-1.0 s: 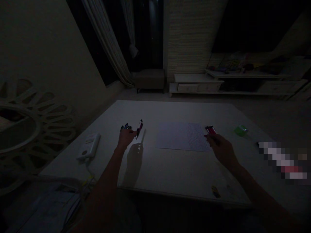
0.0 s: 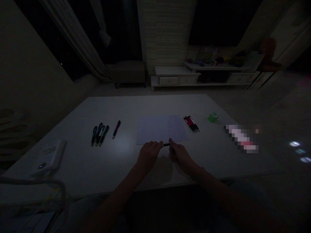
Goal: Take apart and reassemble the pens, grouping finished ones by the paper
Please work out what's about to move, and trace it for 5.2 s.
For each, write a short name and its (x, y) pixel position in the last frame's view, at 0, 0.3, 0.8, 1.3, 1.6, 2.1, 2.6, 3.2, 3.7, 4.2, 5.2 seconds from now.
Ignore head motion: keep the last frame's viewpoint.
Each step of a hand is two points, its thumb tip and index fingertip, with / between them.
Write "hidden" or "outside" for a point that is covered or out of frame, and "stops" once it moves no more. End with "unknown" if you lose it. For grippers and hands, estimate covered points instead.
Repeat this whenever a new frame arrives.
black and white click pen: (163, 145) (166, 146) (162, 144) (161, 144) (161, 144) (162, 145) (162, 145) (154, 143) (154, 145) (152, 145) (154, 150)
black pen grip section: hidden hidden hidden hidden hidden hidden hidden (176, 137) (169, 145) stops
thin pen ink refill: hidden hidden hidden hidden hidden hidden hidden (162, 140) (160, 144) (159, 144) (170, 151)
left hand: (160, 148)/(162, 144) (164, 150)/(165, 149) (159, 146)/(161, 144) (160, 147)/(161, 145) (160, 147)/(161, 145) (160, 147)/(161, 146) (160, 147)/(161, 146) (155, 144)/(157, 145) (153, 147)/(154, 149) (152, 148)/(153, 150) (155, 152)/(156, 154)
right hand: (170, 140)/(173, 151) (171, 141)/(175, 148) (167, 141)/(168, 146) (167, 144)/(167, 145) (168, 142)/(168, 146) (167, 142)/(168, 146) (167, 143)/(169, 147) (178, 139)/(178, 137) (171, 142)/(171, 142) (173, 146)/(173, 146) (179, 150)/(179, 151)

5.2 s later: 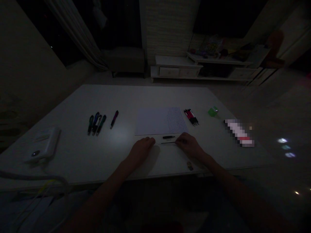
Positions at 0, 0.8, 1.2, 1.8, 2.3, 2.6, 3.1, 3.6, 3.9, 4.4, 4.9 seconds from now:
black and white click pen: (153, 142) (162, 145) (158, 145) (159, 144) (154, 141) (154, 140) (155, 140) (159, 142) (160, 142) (151, 138) (154, 140)
thin pen ink refill: (168, 143) (168, 142) (168, 142) (168, 142) (167, 140) (166, 140) (166, 140) (164, 143) (164, 142) (157, 136) (160, 139)
left hand: (153, 143)/(154, 145) (163, 146)/(166, 144) (124, 137)/(124, 138) (158, 147)/(159, 145) (155, 142)/(155, 140) (152, 141)/(152, 139) (154, 142)/(154, 140) (158, 146)/(162, 143) (162, 146)/(163, 143) (151, 140)/(152, 141) (154, 143)/(154, 144)
right hand: (177, 142)/(177, 143) (181, 135)/(181, 135) (205, 136)/(204, 135) (178, 143)/(178, 140) (174, 140)/(173, 141) (174, 141)/(174, 141) (174, 140)/(174, 140) (169, 143)/(166, 142) (168, 143)/(166, 140) (169, 142)/(169, 141) (170, 140)/(167, 138)

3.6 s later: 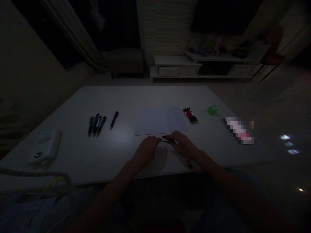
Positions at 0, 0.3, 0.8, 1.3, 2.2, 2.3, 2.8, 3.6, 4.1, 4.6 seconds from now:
black and white click pen: (159, 141) (160, 142) (151, 138) (154, 139) (160, 142) (159, 141) (154, 139) (159, 140) stops
thin pen ink refill: (164, 142) (164, 141) (156, 135) (159, 138) (163, 142) (164, 140) (159, 138) hidden hidden hidden
left hand: (158, 145)/(162, 142) (161, 145)/(163, 143) (151, 140)/(152, 140) (153, 142)/(154, 143) (158, 146)/(160, 146) (157, 145)/(159, 145) (152, 142)/(154, 143) (158, 144)/(159, 142) stops
right hand: (169, 142)/(166, 141) (167, 142)/(165, 139) (169, 141)/(169, 140) (169, 139)/(167, 138) (167, 145)/(164, 137) (170, 139)/(168, 134) (173, 136)/(172, 135) (166, 141)/(164, 140) (166, 139)/(167, 142) (169, 135)/(172, 146)

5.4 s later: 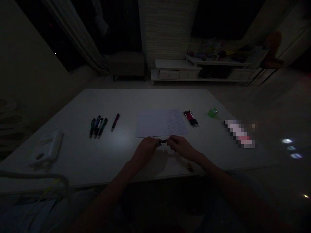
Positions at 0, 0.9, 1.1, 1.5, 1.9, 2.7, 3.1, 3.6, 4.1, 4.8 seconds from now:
black and white click pen: (160, 142) (161, 144) (163, 146) (165, 143) (196, 123) (197, 122) (187, 118) (178, 122) (177, 122) (196, 111)
left hand: (160, 146)/(161, 143) (160, 146)/(160, 145) (161, 148)/(161, 147) (162, 145)/(164, 134) (156, 144)/(159, 136) (156, 146)/(160, 140) (154, 146)/(160, 140) stops
right hand: (167, 140)/(171, 147) (166, 144)/(169, 149) (167, 146)/(169, 152) (169, 145)/(168, 147) (190, 123)/(192, 124) (206, 114)/(201, 126) (184, 112)/(181, 120) (170, 122)/(169, 124) (171, 124)/(170, 127) (193, 114)/(195, 105)

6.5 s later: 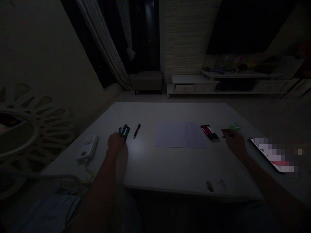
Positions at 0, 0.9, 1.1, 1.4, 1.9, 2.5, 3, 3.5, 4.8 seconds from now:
white pen with black grip: (123, 132) (178, 143) (178, 145) (180, 150) (180, 151) (178, 149) stops
left hand: (124, 138)/(120, 139) (176, 150)/(172, 141) (175, 150)/(177, 141) (176, 153)/(177, 152) (176, 153)/(177, 155) (174, 152)/(175, 151) stops
right hand: (225, 132)/(223, 131) (183, 151)/(185, 163) (187, 154)/(191, 162) (189, 144)/(188, 156) (186, 146)/(189, 155) (184, 148)/(184, 151) stops

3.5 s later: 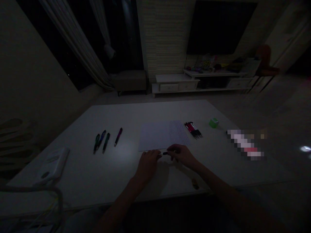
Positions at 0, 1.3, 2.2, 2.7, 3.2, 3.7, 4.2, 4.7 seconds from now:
white pen with black grip: (162, 154) (161, 154) (162, 153) (162, 152) (162, 152) (161, 152) (154, 150) (155, 150)
black pen grip section: hidden hidden hidden hidden hidden hidden (178, 142) (171, 144)
left hand: (159, 157)/(161, 155) (159, 156)/(160, 155) (159, 156)/(161, 154) (159, 156)/(162, 154) (159, 155)/(163, 152) (161, 156)/(163, 151) (155, 151)/(157, 151) (155, 152)/(157, 151)
right hand: (168, 152)/(168, 153) (169, 151)/(169, 154) (169, 150)/(169, 155) (168, 154)/(168, 151) (169, 150)/(169, 152) (170, 152)/(169, 150) (179, 144)/(179, 143) (173, 145)/(174, 143)

